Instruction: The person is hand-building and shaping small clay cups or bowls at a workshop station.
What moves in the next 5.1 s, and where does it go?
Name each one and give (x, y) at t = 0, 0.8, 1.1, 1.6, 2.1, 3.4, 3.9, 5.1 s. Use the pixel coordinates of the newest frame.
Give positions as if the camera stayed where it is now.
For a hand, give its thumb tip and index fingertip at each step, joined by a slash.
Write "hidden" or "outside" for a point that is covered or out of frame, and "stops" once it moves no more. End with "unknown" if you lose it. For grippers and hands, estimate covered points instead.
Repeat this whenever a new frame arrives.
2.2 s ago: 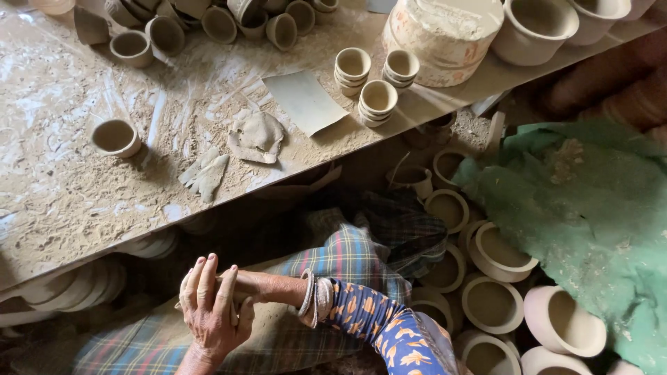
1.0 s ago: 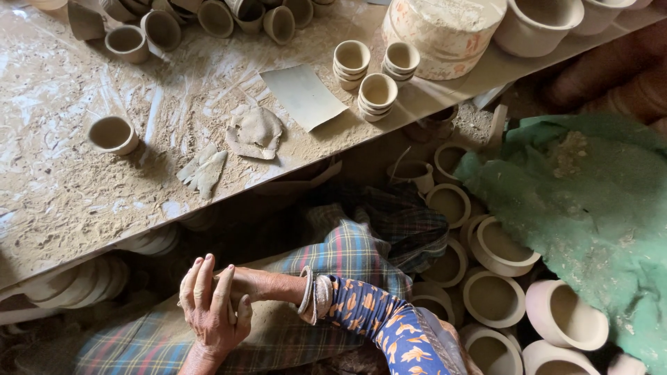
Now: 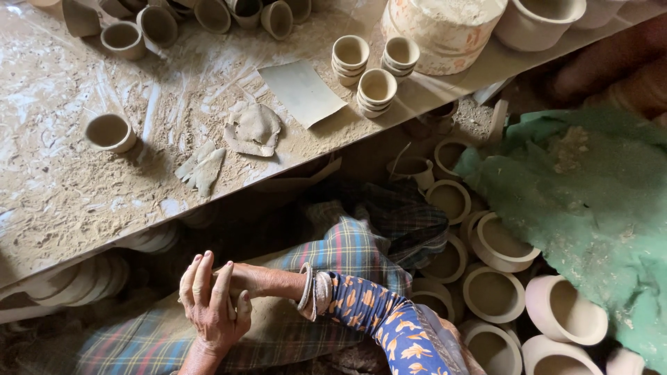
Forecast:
left hand: (242, 288)/(227, 261) (241, 287)/(228, 260) (242, 287)/(229, 260) (242, 285)/(227, 260) (241, 287)/(226, 262) (240, 289)/(225, 265) (240, 289)/(224, 265) (183, 273)/(191, 247)
right hand: (214, 295)/(201, 287) (222, 302)/(206, 285) (224, 305)/(208, 285) (226, 305)/(208, 283) (226, 306)/(212, 286) (224, 304)/(214, 290) (226, 307)/(215, 292) (207, 282)/(212, 270)

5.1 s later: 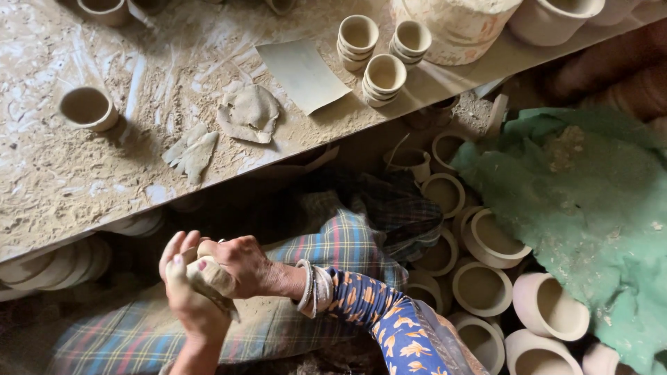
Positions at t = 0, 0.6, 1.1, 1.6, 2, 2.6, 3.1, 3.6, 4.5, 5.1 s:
small clay cup: (207, 265) (218, 263) (218, 270) (218, 276) (221, 277) (218, 280) (221, 276) (219, 267) (208, 274) (216, 275)
left hand: (176, 258)/(183, 231) (228, 268)/(226, 243) (242, 295)/(231, 251) (257, 314)/(248, 277) (252, 302)/(241, 269) (225, 286)/(207, 254) (222, 273)/(204, 242) (202, 261)/(208, 236) (181, 246)/(201, 226) (194, 246)/(205, 230)
right hand: (200, 269)/(205, 256) (206, 265)/(213, 258) (236, 290)/(211, 281) (215, 303)/(206, 295) (216, 295)/(211, 288) (213, 287)/(215, 273) (218, 282)/(219, 277) (209, 266)/(222, 263) (199, 281)/(211, 249) (203, 273)/(223, 262)

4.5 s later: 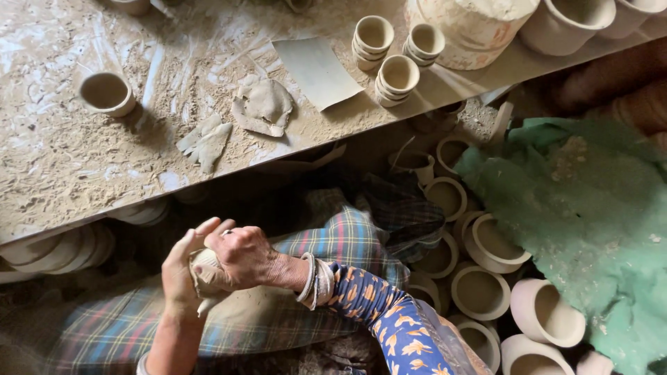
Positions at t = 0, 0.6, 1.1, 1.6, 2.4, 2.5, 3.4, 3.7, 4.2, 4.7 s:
small clay cup: (206, 266) (214, 267) (222, 272) (215, 265) (207, 263) (204, 258) (216, 265) stops
worn sanding cloth: (200, 283) (209, 278) (206, 283) (216, 286) (200, 277) (195, 268) (210, 279) stops
left hand: (180, 236)/(201, 217) (193, 237)/(205, 221) (254, 290)/(239, 261) (184, 260)/(188, 234) (182, 232)/(212, 213) (180, 235)/(194, 211) (230, 267)/(214, 238) (228, 266)/(213, 239) (228, 267)/(211, 240) (248, 278)/(227, 241)
right hand: (197, 272)/(210, 241) (202, 264)/(222, 254) (216, 281)/(214, 274) (202, 267)/(209, 260) (199, 269)/(213, 243) (198, 273)/(207, 243) (210, 268)/(206, 254) (207, 266)/(208, 257) (211, 269)/(210, 261) (211, 278)/(206, 267)

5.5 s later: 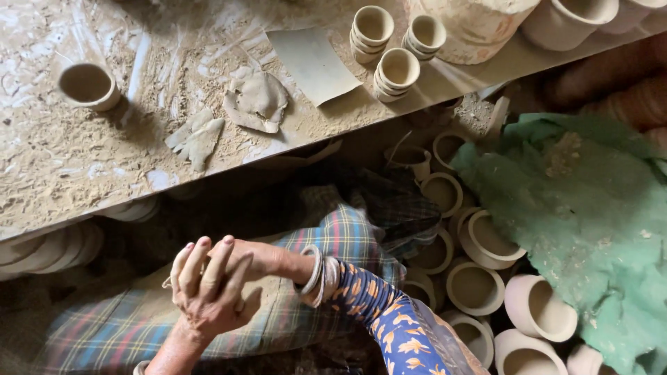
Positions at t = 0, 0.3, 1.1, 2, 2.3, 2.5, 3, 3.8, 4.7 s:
small clay cup: (214, 258) (214, 257) (216, 257) (204, 264) (209, 260) (211, 259) (213, 260) (214, 262) (251, 189)
worn sanding cloth: (196, 279) (213, 277) (211, 276) (192, 265) (195, 262) (196, 260) (200, 265) (207, 273) (199, 245)
left hand: (245, 273)/(239, 247) (187, 243)/(201, 220) (194, 256)/(190, 228) (172, 226)/(198, 210) (222, 244)/(221, 222) (176, 220)/(198, 206) (217, 245)/(217, 225) (195, 241)/(191, 218) (153, 229)/(179, 210)
right hand: (204, 269)/(200, 257) (202, 253)/(214, 245) (201, 258)/(214, 249) (193, 273)/(208, 248) (213, 252)/(225, 247) (198, 260)/(206, 248) (206, 268)/(203, 247) (206, 269)/(211, 258) (257, 158)/(226, 193)

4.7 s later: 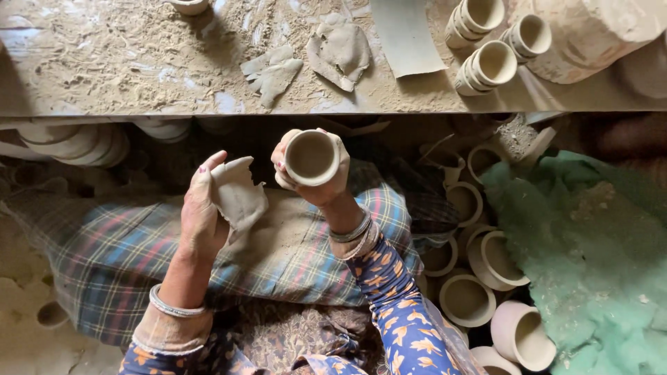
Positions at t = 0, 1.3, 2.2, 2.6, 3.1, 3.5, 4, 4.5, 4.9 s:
small clay cup: (312, 157) (284, 182) (296, 176) (273, 169) (280, 176) (276, 173) (280, 186) (277, 178) (282, 174)
worn sanding cloth: (238, 195) (256, 204) (274, 201) (258, 192) (242, 196) (265, 200) (227, 177) (267, 208) (268, 200)
left hand: (201, 165)/(226, 153) (283, 212)/(283, 191) (286, 201)/(291, 178) (282, 204)/(280, 185) (282, 208)/(286, 193) (285, 204)/(282, 190) (254, 205)/(283, 195) (282, 210)/(282, 190) (279, 209)/(283, 190)
right hand: (326, 127)/(288, 154) (298, 163)/(269, 172) (303, 164)/(286, 155) (271, 163)/(269, 150) (288, 160)/(273, 168) (281, 170)/(266, 165) (292, 152)/(269, 171) (284, 157)/(268, 161) (286, 159)/(273, 163)

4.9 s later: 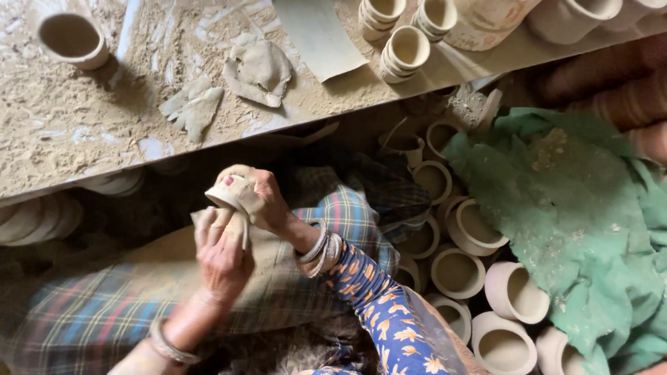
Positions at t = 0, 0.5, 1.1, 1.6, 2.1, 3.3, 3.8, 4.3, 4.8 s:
small clay cup: (231, 195) (234, 193) (228, 198) (236, 196) (228, 192) (229, 223) (221, 234) (218, 234) (214, 233)
worn sanding cloth: (225, 224) (228, 223) (226, 224) (228, 223) (235, 226) (214, 229) (214, 247) (208, 243) (211, 256)
left hand: (239, 230)/(238, 210) (241, 232)/(239, 209) (237, 229)/(236, 212) (242, 229)/(241, 208) (241, 227)/(238, 201) (251, 246)/(242, 202) (234, 238)/(210, 202) (226, 235)/(200, 202) (189, 222)/(198, 199)
right hand: (230, 179)/(220, 186) (237, 183)/(225, 176) (223, 183)/(216, 188) (234, 185)/(229, 180) (227, 184)/(216, 182) (226, 259)/(189, 200) (208, 236)/(210, 232) (208, 240)/(223, 238) (204, 227)/(215, 228)

